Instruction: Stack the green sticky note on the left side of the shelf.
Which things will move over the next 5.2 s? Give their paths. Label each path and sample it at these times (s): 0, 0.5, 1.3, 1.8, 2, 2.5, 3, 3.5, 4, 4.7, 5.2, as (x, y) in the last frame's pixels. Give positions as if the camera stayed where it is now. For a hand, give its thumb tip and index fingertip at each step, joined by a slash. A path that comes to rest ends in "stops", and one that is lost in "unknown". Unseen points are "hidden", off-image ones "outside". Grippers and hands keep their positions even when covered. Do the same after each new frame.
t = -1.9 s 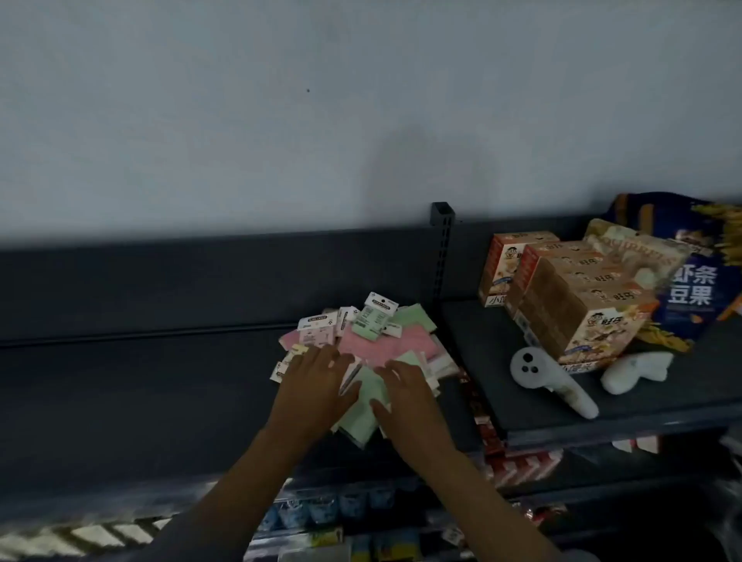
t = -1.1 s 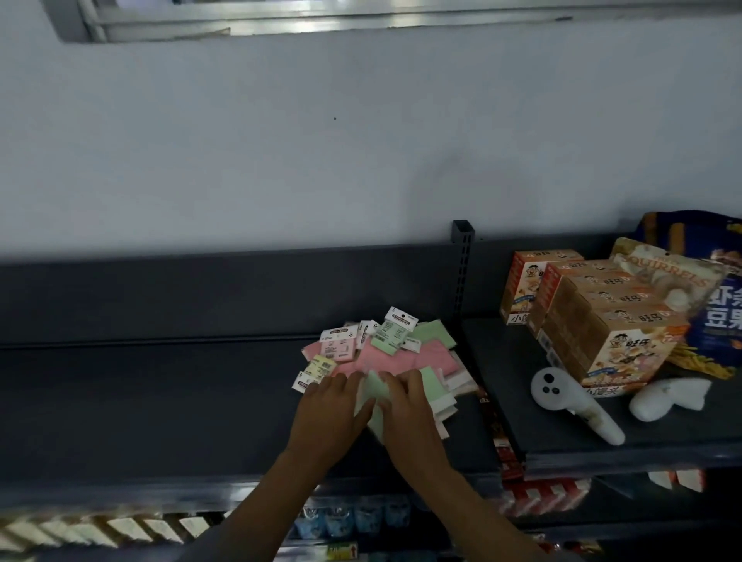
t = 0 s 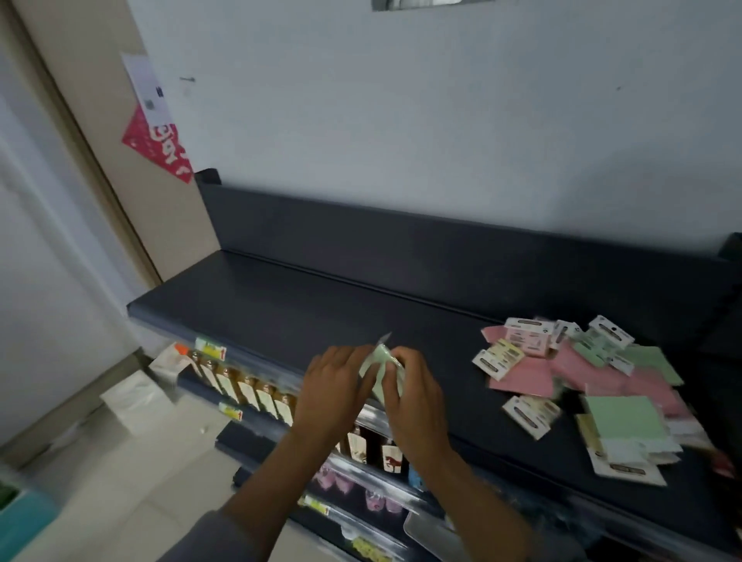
green sticky note pack: (381, 370) (209, 340) (132, 287) (186, 251) (200, 260) (221, 258) (227, 256) (224, 250) stops
left hand: (373, 364)/(371, 351) (182, 340)/(186, 332) (124, 285)/(116, 275) (171, 238)/(177, 235) (188, 244)/(194, 241) (210, 249)/(207, 246) (213, 249)/(215, 247) (227, 257)/(230, 245) (312, 284)/(321, 271) (419, 367)/(433, 350) (546, 401)/(564, 385)
right hand: (390, 366)/(389, 356) (202, 336)/(203, 329) (122, 274)/(129, 272) (172, 255)/(177, 244) (180, 258)/(189, 246) (208, 259)/(225, 258) (217, 263)/(231, 261) (236, 261)/(250, 253) (325, 303)/(341, 294) (432, 395)/(457, 386) (555, 419)/(598, 426)

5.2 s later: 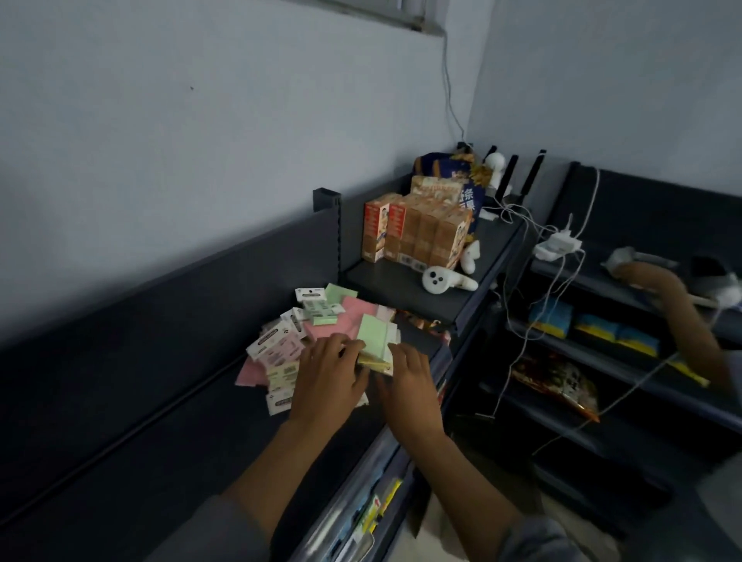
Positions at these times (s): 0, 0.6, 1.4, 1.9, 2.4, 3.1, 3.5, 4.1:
green sticky note pack: (374, 336) (380, 328) (348, 315) (104, 470) hidden hidden hidden hidden
left hand: (365, 372)/(360, 350) (371, 349)/(379, 328) (343, 332)/(331, 315) (61, 482)/(37, 478) unknown
right hand: (376, 375)/(391, 352) (390, 363)/(381, 349) (360, 301)/(353, 303) (125, 430)/(123, 437) unknown

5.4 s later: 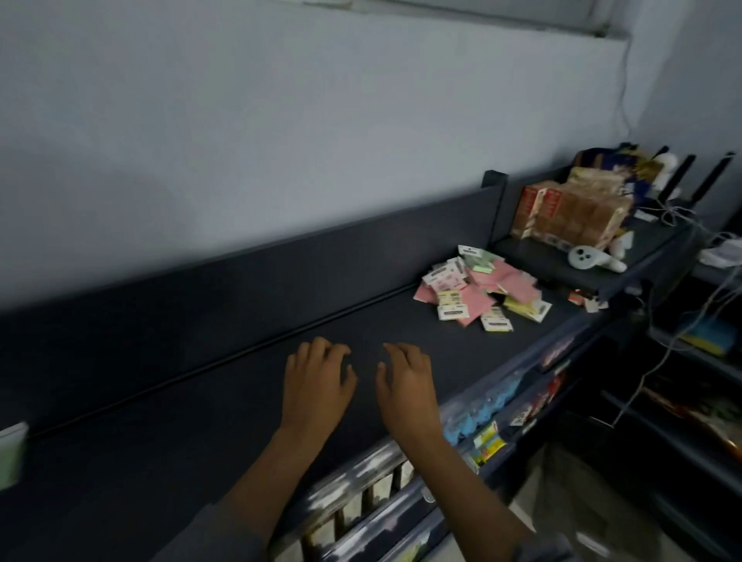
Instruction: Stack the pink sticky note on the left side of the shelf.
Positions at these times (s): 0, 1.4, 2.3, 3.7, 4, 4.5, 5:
pink sticky note pack: (518, 287) (517, 290) (490, 268) (102, 478) (56, 492) (97, 437) (116, 437)
left hand: (348, 369)/(344, 355) (529, 274)/(515, 276) (509, 243)/(506, 251) (64, 508)/(46, 464) (37, 523)/outside (56, 453)/(21, 417) (51, 472)/(51, 451)
right hand: (383, 366)/(387, 346) (527, 289)/(542, 279) (511, 260)/(513, 237) (121, 418)/(117, 428) (76, 442)/(56, 440) (104, 398)/(91, 389) (109, 421)/(110, 406)

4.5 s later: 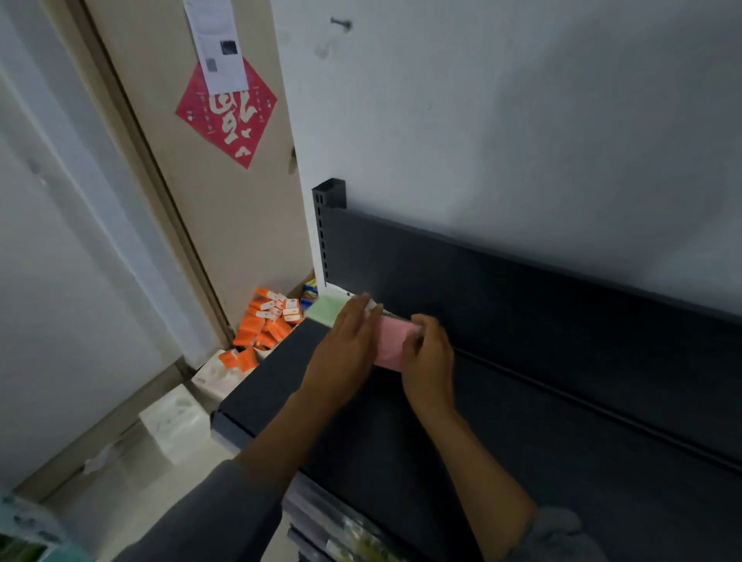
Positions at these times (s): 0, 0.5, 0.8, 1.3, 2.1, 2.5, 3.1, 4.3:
pink sticky note pack: (393, 343) (393, 341) (388, 338) (408, 344) (425, 349) (409, 350) stops
left hand: (372, 343)/(374, 304) (363, 344)/(371, 330) (371, 344)/(368, 327) (391, 353)/(385, 338) (404, 355)/(400, 344) (460, 360)/(464, 335) outside outside
right hand: (416, 331)/(414, 317) (406, 342)/(413, 332) (398, 334)/(406, 329) (414, 352)/(429, 346) (429, 360)/(448, 351) (484, 368)/(504, 356) outside outside

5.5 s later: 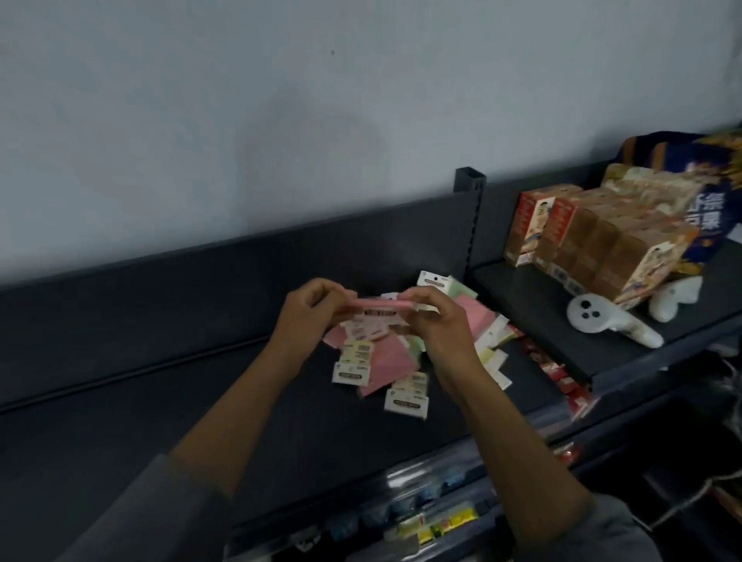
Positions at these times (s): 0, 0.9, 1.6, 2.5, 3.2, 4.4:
pink sticky note pack: (380, 306) (3, 384) outside outside outside outside
left hand: (345, 299)/(346, 302) outside outside outside outside (227, 392)/(229, 383)
right hand: (406, 314)/(399, 302) (49, 362)/(35, 350) outside outside outside (256, 388)/(256, 366)

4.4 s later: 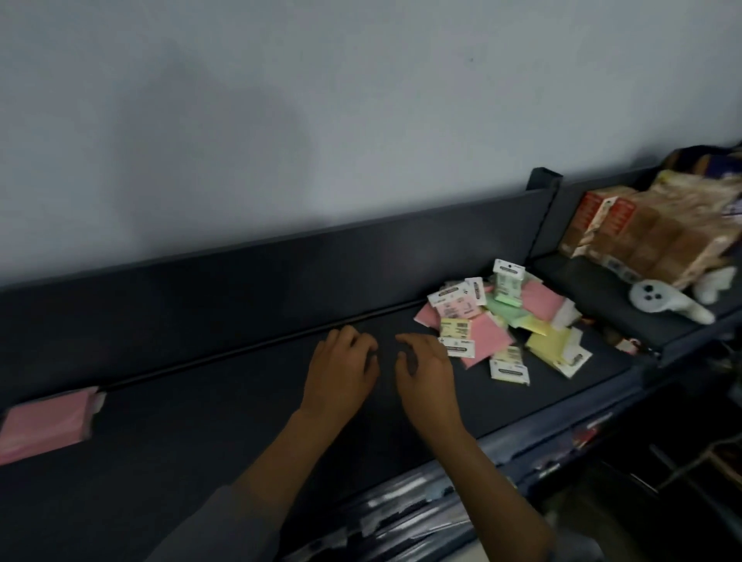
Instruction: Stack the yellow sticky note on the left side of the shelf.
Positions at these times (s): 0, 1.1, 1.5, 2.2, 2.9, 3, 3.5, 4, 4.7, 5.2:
yellow sticky note pack: (553, 343) (591, 333) (580, 324) (623, 307) (528, 320) (506, 325) (385, 384) outside outside (73, 442)
left hand: (371, 360)/(369, 352) (568, 341)/(575, 326) (562, 327)/(566, 325) (597, 289)/(587, 284) (476, 318)/(474, 299) (456, 324)/(451, 306) (375, 404)/(349, 375) outside outside (74, 475)/(60, 450)
right hand: (404, 355)/(399, 336) (581, 352)/(585, 343) (566, 341)/(571, 344) (610, 300)/(608, 298) (525, 308)/(520, 297) (501, 312)/(497, 300) (397, 359)/(389, 346) (90, 530)/(91, 504) outside (124, 415)/(148, 378)

